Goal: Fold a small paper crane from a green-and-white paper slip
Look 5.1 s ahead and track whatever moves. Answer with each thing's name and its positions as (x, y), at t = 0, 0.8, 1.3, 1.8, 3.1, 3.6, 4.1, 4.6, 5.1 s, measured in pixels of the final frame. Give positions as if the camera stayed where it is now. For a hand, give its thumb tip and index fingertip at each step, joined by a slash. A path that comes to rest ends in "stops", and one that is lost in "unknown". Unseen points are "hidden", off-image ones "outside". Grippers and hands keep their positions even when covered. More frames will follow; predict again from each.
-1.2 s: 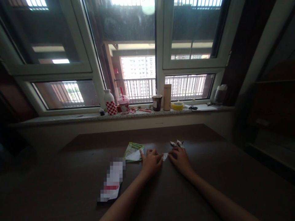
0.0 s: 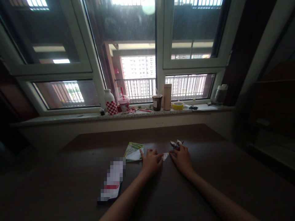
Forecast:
right hand: (171, 153)/(170, 152) (168, 155)/(170, 155) (166, 159)/(169, 154) (168, 157)/(169, 153) (170, 153)/(169, 152) (171, 153)/(170, 150) (169, 154)/(169, 155) (168, 156)/(170, 155) (165, 160)/(169, 155)

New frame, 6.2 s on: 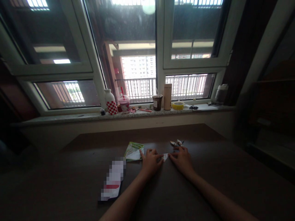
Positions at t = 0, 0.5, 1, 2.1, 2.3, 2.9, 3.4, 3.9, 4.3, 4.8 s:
right hand: (170, 154)/(169, 155) (171, 153)/(170, 153) (169, 155)/(171, 156) (167, 156)/(169, 158) (166, 157)/(168, 158) (166, 156)/(165, 155) stops

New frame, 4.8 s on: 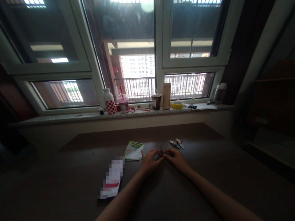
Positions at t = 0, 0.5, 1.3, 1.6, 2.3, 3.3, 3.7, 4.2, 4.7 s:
right hand: (163, 155)/(163, 153) (166, 154)/(164, 152) (168, 156)/(162, 153) (169, 158)/(161, 154) (166, 158)/(163, 156) (165, 159)/(163, 157) (165, 160)/(163, 157) (166, 157)/(164, 157) (166, 156)/(163, 155)

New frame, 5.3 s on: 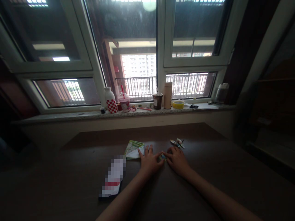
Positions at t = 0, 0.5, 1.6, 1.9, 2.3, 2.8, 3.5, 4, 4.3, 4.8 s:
left hand: (165, 159)/(163, 152) (165, 160)/(162, 151) (164, 160)/(162, 151) (164, 160)/(162, 151) (164, 159)/(162, 153) (165, 162)/(162, 157) (162, 158)/(162, 153) (162, 158)/(162, 153) (162, 158)/(161, 156) (162, 159)/(160, 160)

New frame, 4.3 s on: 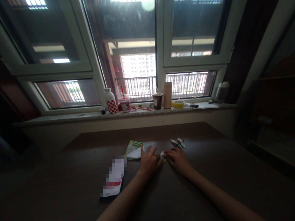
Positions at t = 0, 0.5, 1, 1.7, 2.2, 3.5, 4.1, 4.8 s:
right hand: (167, 157)/(164, 156) (168, 157)/(164, 156) (168, 158)/(164, 154) (167, 156)/(164, 153) (168, 157)/(170, 157) (167, 157)/(164, 153) stops

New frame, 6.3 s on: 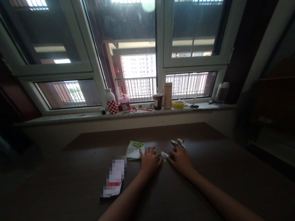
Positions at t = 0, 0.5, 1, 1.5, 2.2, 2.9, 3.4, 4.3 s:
left hand: (163, 158)/(162, 154) (162, 158)/(162, 152) (161, 158)/(161, 151) (159, 156)/(159, 148) (161, 157)/(160, 154) stops
right hand: (168, 156)/(171, 157) (167, 157)/(166, 155) (167, 156)/(168, 155) (171, 154)/(169, 155) (167, 158)/(164, 158) (167, 157)/(163, 153) (167, 157)/(165, 155) (167, 157)/(164, 155)

